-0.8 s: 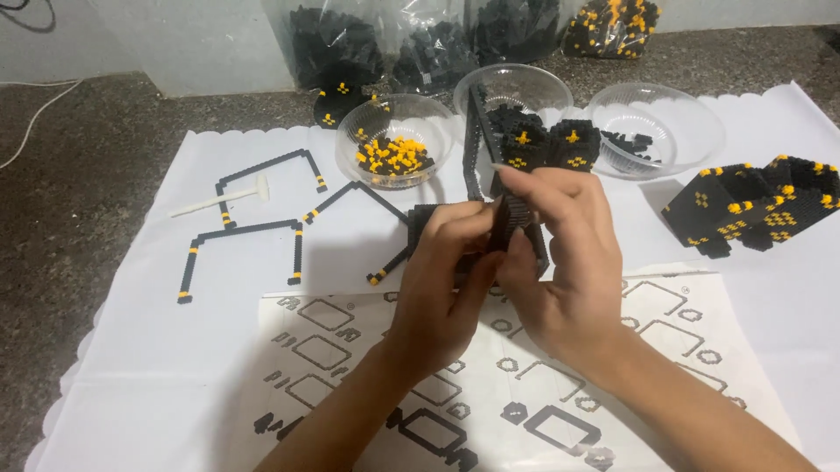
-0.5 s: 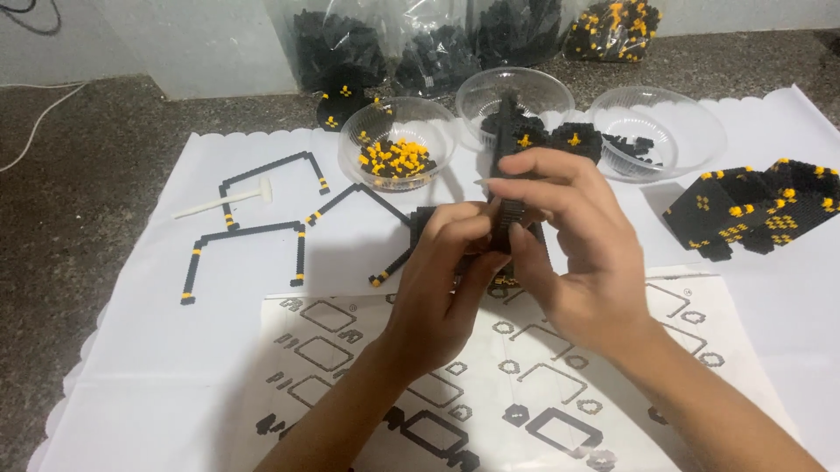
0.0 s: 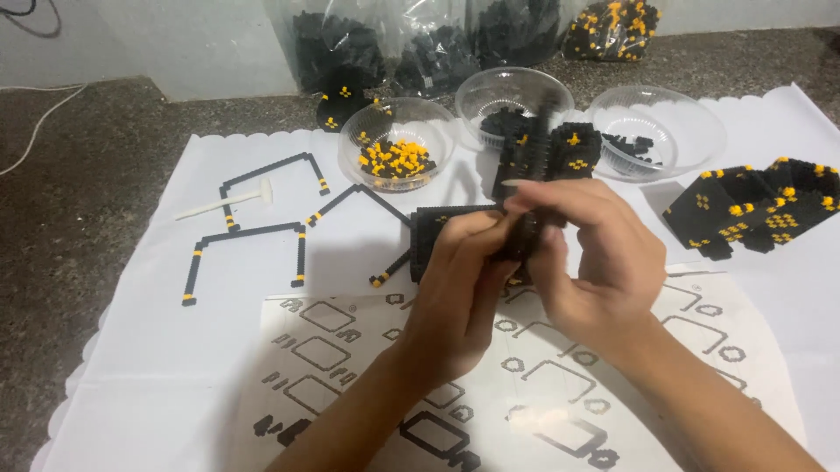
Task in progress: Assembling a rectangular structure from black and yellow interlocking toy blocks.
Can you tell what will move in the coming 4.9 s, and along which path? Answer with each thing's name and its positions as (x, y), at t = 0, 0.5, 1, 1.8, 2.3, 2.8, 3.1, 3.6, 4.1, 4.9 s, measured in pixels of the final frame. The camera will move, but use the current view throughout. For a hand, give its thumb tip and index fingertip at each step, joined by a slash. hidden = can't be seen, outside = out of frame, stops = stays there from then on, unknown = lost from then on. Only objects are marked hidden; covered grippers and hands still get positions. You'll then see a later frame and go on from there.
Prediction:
black rectangular block frame with yellow accents: (529, 184) (476, 144) (472, 150) (528, 165) (558, 147) (560, 147) (559, 153) (537, 168) (534, 178) (537, 177)
left hand: (501, 266)/(516, 226) (417, 202)/(439, 181) (410, 188)/(423, 172) (513, 179)/(534, 141) (522, 185)/(548, 145) (535, 179)/(556, 148) (531, 184)/(555, 150) (519, 178)/(535, 147) (534, 178)/(529, 147) (536, 165)/(526, 141)
right hand: (552, 221)/(527, 194) (565, 174)/(581, 129) (536, 187)/(524, 181) (538, 181)/(537, 156) (559, 178)/(549, 168) (562, 179)/(556, 185) (555, 181)/(548, 174) (535, 189)/(528, 180) (549, 190)/(539, 160) (551, 184)/(537, 160)

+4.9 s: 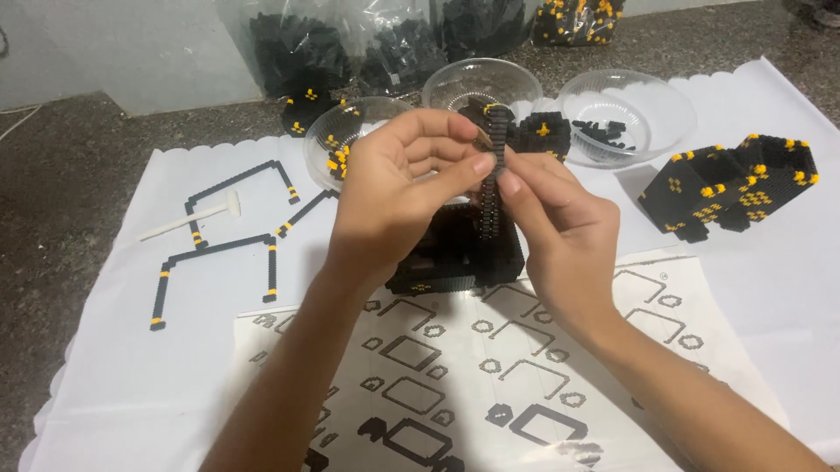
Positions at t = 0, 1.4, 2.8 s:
black rectangular block frame with yellow accents: (492, 173) (485, 167) (494, 190)

